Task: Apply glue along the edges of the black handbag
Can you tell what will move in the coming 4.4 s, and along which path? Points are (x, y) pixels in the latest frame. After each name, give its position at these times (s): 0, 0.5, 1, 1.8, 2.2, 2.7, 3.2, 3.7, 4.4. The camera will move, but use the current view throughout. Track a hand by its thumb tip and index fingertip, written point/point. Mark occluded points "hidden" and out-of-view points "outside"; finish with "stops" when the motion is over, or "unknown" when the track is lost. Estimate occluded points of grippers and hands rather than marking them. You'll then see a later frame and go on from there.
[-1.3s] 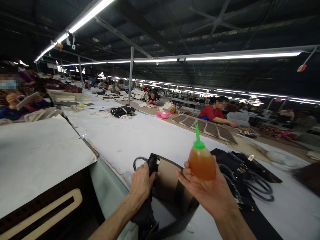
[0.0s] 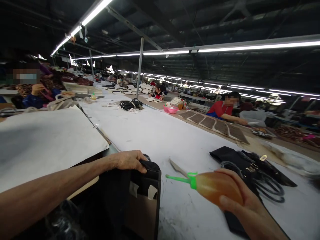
glue squeeze bottle with green nozzle: (215, 187) (203, 185) (198, 185) (195, 187) (194, 194) (202, 180) (199, 177) (199, 178) (197, 184)
open black handbag with tan interior: (127, 203) (123, 211) (119, 216) (121, 214) (121, 212) (140, 192) (142, 191) stops
left hand: (147, 175)/(148, 176) (141, 176)/(143, 176) (141, 179)/(144, 179) (141, 180)/(145, 179) (142, 176)/(145, 176) (157, 163)/(157, 164) stops
right hand: (217, 195)/(218, 172) (202, 194)/(206, 171) (199, 190)/(201, 171) (195, 194)/(198, 176) (196, 201)/(199, 181) (202, 185)/(206, 172) (200, 181)/(203, 170) (199, 181)/(203, 171) (197, 188)/(201, 176)

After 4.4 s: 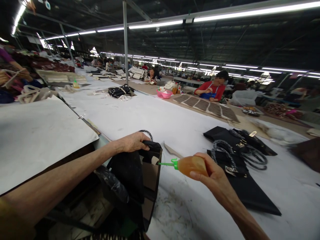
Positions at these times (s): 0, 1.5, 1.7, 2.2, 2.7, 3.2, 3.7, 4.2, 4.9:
glue squeeze bottle with green nozzle: (190, 166) (184, 195) (183, 199) (196, 191) (191, 173) (186, 164) (185, 172) (183, 176) (185, 180)
open black handbag with tan interior: (135, 179) (134, 180) (135, 180) (130, 166) (142, 171) (140, 176) (138, 180) (137, 184) (136, 187)
left hand: (149, 151)/(148, 151) (148, 151)/(147, 151) (149, 152)/(146, 151) (150, 133)/(148, 135) (152, 142)/(154, 145) (147, 150)/(153, 150) (145, 158)/(153, 155) (141, 162)/(153, 158) (140, 167)/(152, 162)
right hand: (191, 170)/(194, 158) (183, 202)/(184, 185) (182, 205)/(183, 187) (198, 192)/(198, 178) (193, 172)/(194, 167) (186, 166)/(190, 159) (184, 173)/(188, 165) (184, 175)/(185, 172) (185, 177)/(186, 177)

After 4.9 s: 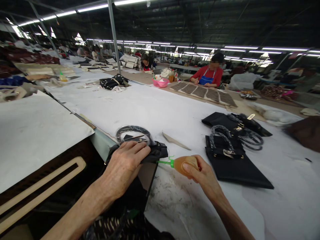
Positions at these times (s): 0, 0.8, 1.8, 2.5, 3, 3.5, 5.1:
glue squeeze bottle with green nozzle: (185, 166) (182, 177) (182, 191) (183, 205) (183, 206) (187, 207) (276, 171)
open black handbag with tan interior: (135, 177) (134, 176) (137, 176) (137, 176) (136, 175) (137, 175) (133, 170)
left hand: (138, 158)/(150, 151) (139, 157)/(150, 153) (141, 155)/(150, 152) (143, 155)/(150, 151) (144, 153)/(151, 150) (145, 153)/(151, 150) (149, 143)/(150, 140)
right hand: (185, 163)/(186, 163) (182, 176)/(184, 172) (182, 191)/(184, 185) (186, 204)/(184, 197) (185, 205)/(185, 199) (188, 201)/(187, 201) (267, 175)/(254, 163)

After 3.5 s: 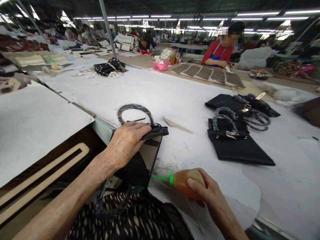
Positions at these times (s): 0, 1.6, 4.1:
glue squeeze bottle with green nozzle: (187, 183) (286, 148) (194, 127)
open black handbag with tan interior: (137, 157) (134, 153) (154, 133)
left hand: (144, 136)/(150, 133) (148, 127)/(149, 124) (175, 167)/(176, 160)
right hand: (189, 178)/(188, 178) (273, 153)/(261, 141) (200, 123)/(193, 124)

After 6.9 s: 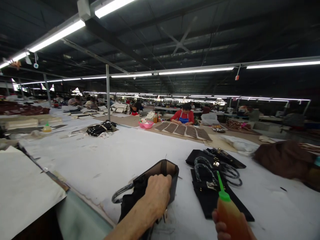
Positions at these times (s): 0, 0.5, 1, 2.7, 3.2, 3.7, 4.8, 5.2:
glue squeeze bottle with green nozzle: (205, 185) (201, 181) (196, 177) (195, 178) (196, 178) (195, 177) (210, 188) (196, 199)
open black handbag with tan interior: (147, 195) (162, 205) (158, 206) (153, 202) (153, 198) (157, 196) (162, 197) (139, 207)
left hand: (167, 186)/(168, 187) (160, 208)/(164, 212) (163, 194)/(158, 203) unknown

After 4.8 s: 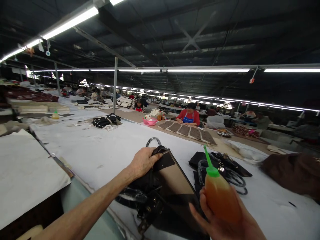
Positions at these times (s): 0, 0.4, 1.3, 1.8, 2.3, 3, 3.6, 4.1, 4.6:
glue squeeze bottle with green nozzle: (221, 195) (205, 204) (186, 197) (184, 197) (182, 197) (182, 202) (180, 200) (187, 194) (190, 182)
open black handbag with tan interior: (167, 197) (144, 204) (107, 234) (106, 239) outside outside outside (114, 230) (134, 192)
left hand: (160, 155)/(157, 161) (152, 162)/(146, 166) (137, 197)/(132, 196) (135, 200)/(129, 199) (134, 201)/(129, 200) (138, 193)/(134, 193) (137, 193)/(132, 194) (141, 181)/(136, 181) (149, 167)/(149, 167)
right hand: (225, 186)/(211, 182) (207, 194)/(193, 197) (187, 204)/(187, 183) (183, 205)/(183, 184) (184, 206)/(185, 186) (182, 208)/(183, 190) (180, 207)/(183, 189) (186, 199)/(189, 183) (189, 185)/(193, 174)

